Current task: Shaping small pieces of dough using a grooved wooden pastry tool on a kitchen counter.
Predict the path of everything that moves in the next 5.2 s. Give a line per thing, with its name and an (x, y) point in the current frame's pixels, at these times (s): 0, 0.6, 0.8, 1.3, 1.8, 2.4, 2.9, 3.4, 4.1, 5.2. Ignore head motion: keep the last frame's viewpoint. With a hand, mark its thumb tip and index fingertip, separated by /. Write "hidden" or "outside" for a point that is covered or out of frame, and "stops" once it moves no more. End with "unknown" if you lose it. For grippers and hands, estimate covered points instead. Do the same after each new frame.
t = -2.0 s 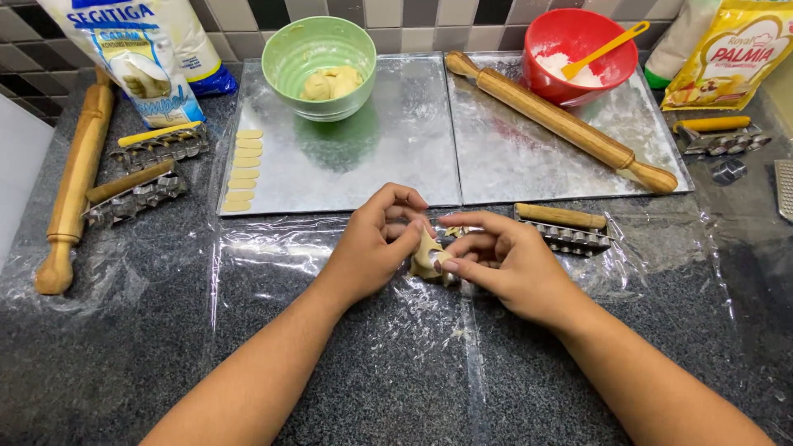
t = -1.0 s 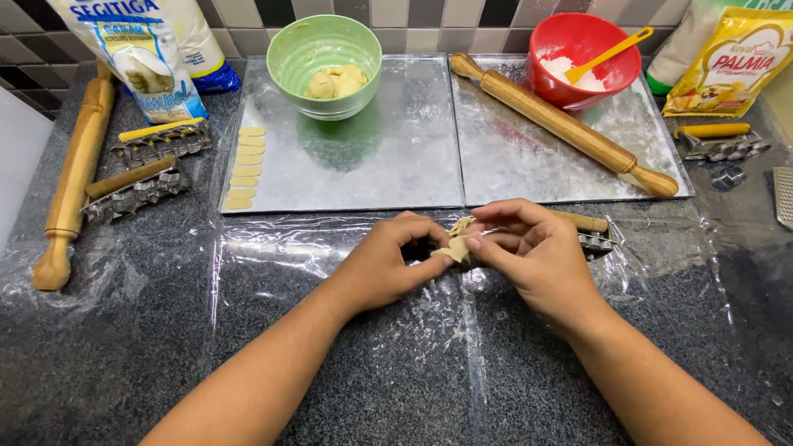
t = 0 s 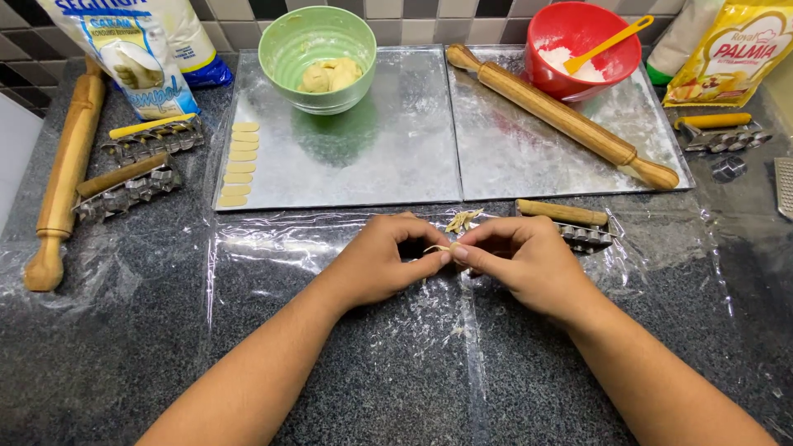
small oval dough piece: (455, 249) (469, 236) (476, 230) (471, 238) (455, 228) (450, 240) (452, 230) (385, 216) (299, 197) (273, 198)
left hand: (445, 258)/(450, 251) (445, 260)/(448, 257) (447, 265)/(446, 261) (449, 244)/(452, 221) (444, 241)/(442, 200) (445, 255)/(444, 211) (440, 237)/(431, 199) (350, 180)/(325, 144) (290, 196)/(265, 161) (255, 198)/(229, 149)
right hand: (454, 253)/(452, 243) (471, 224)/(471, 220) (477, 217)/(477, 213) (474, 227)/(475, 221) (465, 229)/(461, 221) (458, 241)/(457, 229) (461, 233)/(465, 221) (448, 236)/(452, 226) stops

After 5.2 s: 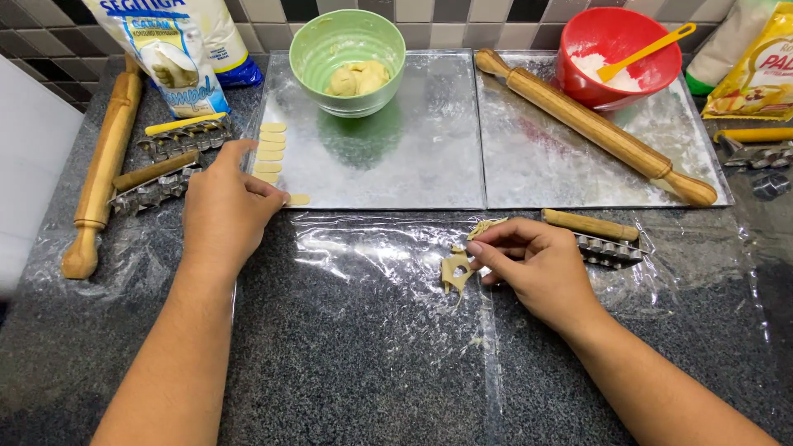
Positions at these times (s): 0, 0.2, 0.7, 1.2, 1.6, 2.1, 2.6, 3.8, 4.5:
clump of dough trimmings: (484, 227) (484, 227) (484, 227) (484, 227) (482, 231) (479, 235) (439, 312) stops
left hand: (279, 199)/(255, 150) (277, 200)/(253, 148) (269, 177)/(242, 143) (343, 201)/(328, 160) (456, 261)/(463, 234) (465, 254)/(460, 251) (456, 255)/(467, 227) (459, 267)/(467, 230) (454, 246)/(458, 245)
right hand: (470, 249)/(474, 240) (471, 248)/(475, 239) (470, 249)/(473, 240) (490, 239)/(488, 233) (481, 256)/(472, 243) (491, 237)/(485, 237) (477, 256)/(469, 243) (472, 279)/(462, 252) (474, 286)/(472, 294)

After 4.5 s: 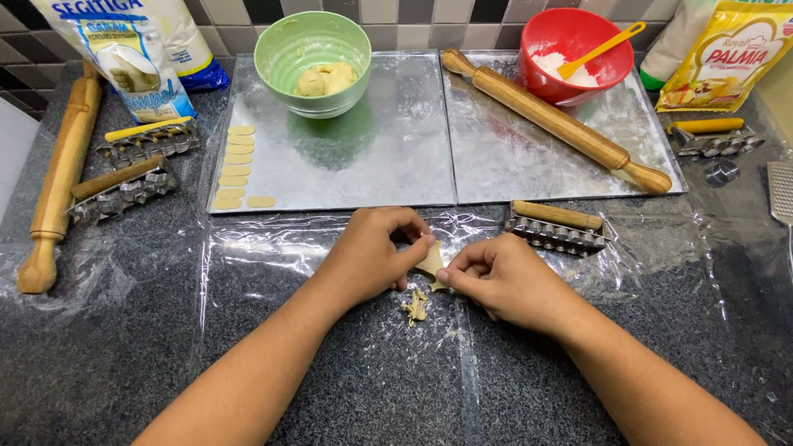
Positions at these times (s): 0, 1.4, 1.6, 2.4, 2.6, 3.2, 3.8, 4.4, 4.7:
metal pastry cutter with wooden handle: (556, 228) (456, 244) (459, 244) (459, 247) (460, 247) (441, 254) (440, 251) (459, 246) (463, 248)
left hand: (426, 240)/(431, 239) (429, 223)/(418, 193) (432, 229)/(420, 193) (434, 232)/(422, 195) (433, 233)/(422, 197) (431, 233)/(421, 193) (426, 264)/(422, 243) (424, 273)/(416, 245) (426, 275)/(415, 247)
right hand: (448, 279)/(447, 288) (468, 247)/(457, 228) (469, 245)/(459, 226) (466, 250)/(459, 232) (465, 251)/(459, 233) (444, 242)/(438, 236) (444, 240)/(441, 239) (448, 262)/(441, 203) (444, 265)/(442, 197)

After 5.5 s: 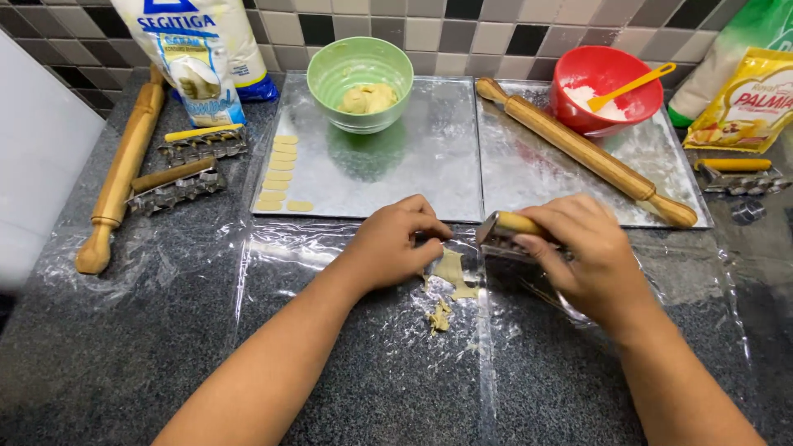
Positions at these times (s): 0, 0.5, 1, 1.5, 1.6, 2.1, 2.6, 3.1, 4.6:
metal pastry cutter with wooden handle: (517, 235) (546, 233) (567, 241) stops
thin ragged dough sheet: (451, 270) (451, 272) (452, 275) (461, 274) (461, 273) (463, 269) (450, 262) (464, 266) (445, 313)
small oval dough piece: hidden hidden hidden hidden hidden hidden (461, 240) (468, 250) (438, 219)
left hand: (437, 245)/(446, 239) (445, 253)/(445, 254) (445, 259)/(451, 252) (449, 275)/(460, 240) (448, 274)/(461, 240) (443, 261)/(457, 235) (458, 250)/(461, 234) (467, 255)/(470, 246) (445, 210)/(443, 200)
right hand: (518, 237)/(516, 216) (544, 220)/(545, 201) (462, 271)/(461, 224) (466, 271)/(464, 223) (466, 269)/(465, 221) (468, 266)/(465, 224) (472, 258)/(466, 222) (469, 262)/(461, 239) (457, 310)/(452, 310)

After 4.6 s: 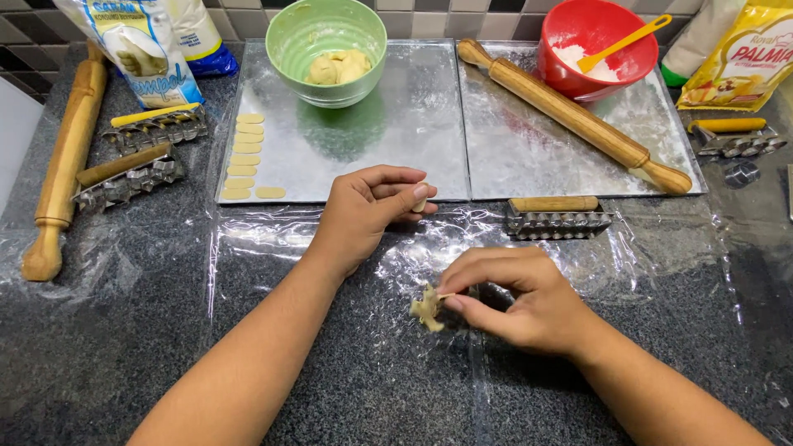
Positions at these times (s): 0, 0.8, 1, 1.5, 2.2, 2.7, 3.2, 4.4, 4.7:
thin ragged dough sheet: (432, 301) (430, 288) (422, 315) stops
small oval dough piece: (420, 199) (429, 195) (433, 203) (451, 239) (362, 172) (312, 180) (289, 177) (273, 177) (273, 177)
left hand: (428, 189)/(425, 178) (434, 203)/(429, 178) (438, 219)/(435, 179) (452, 260)/(456, 206) (360, 178)/(340, 132) (293, 181)/(288, 139) (271, 177)/(255, 146) (231, 158)/(226, 124) (374, 196)/(368, 173)
right hand: (444, 300)/(439, 300) (435, 293)/(429, 282) (445, 276)/(442, 255) (467, 238)/(466, 227) (455, 240)/(459, 225) (448, 252)/(449, 238) (449, 251)/(448, 238) (447, 252)/(446, 245) (430, 362)/(406, 252)

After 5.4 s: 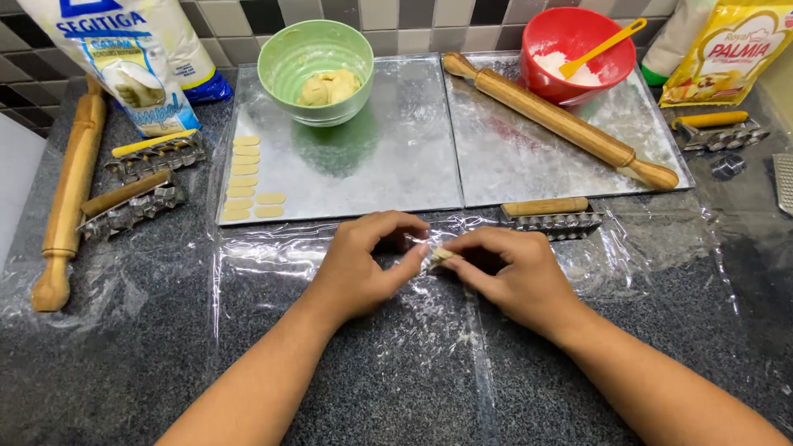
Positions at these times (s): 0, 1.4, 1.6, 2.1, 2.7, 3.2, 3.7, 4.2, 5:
metal pastry cutter with wooden handle: (549, 218) (549, 218) (549, 218) (549, 218) (549, 218) (550, 223) (523, 148) stops
dough ball: (316, 92) (327, 85) (323, 72) (311, 33) (396, 206) (396, 205) (407, 209) (432, 211) (444, 213)
left hand: (426, 249)/(429, 231) (333, 102)/(316, 58) (296, 85)/(303, 76) (322, 51)/(303, 38) (438, 206)/(427, 211) (436, 187)/(407, 232) (447, 189)/(404, 234) (449, 199)/(434, 199) (457, 216)/(458, 203)
right hand: (446, 262)/(444, 252) (445, 276)/(439, 259) (449, 274)/(443, 256) (450, 270)/(446, 257) (490, 231)/(491, 227) (563, 235)/(557, 215) (530, 158)/(535, 139) (438, 244)/(454, 202) (459, 224)/(461, 202)

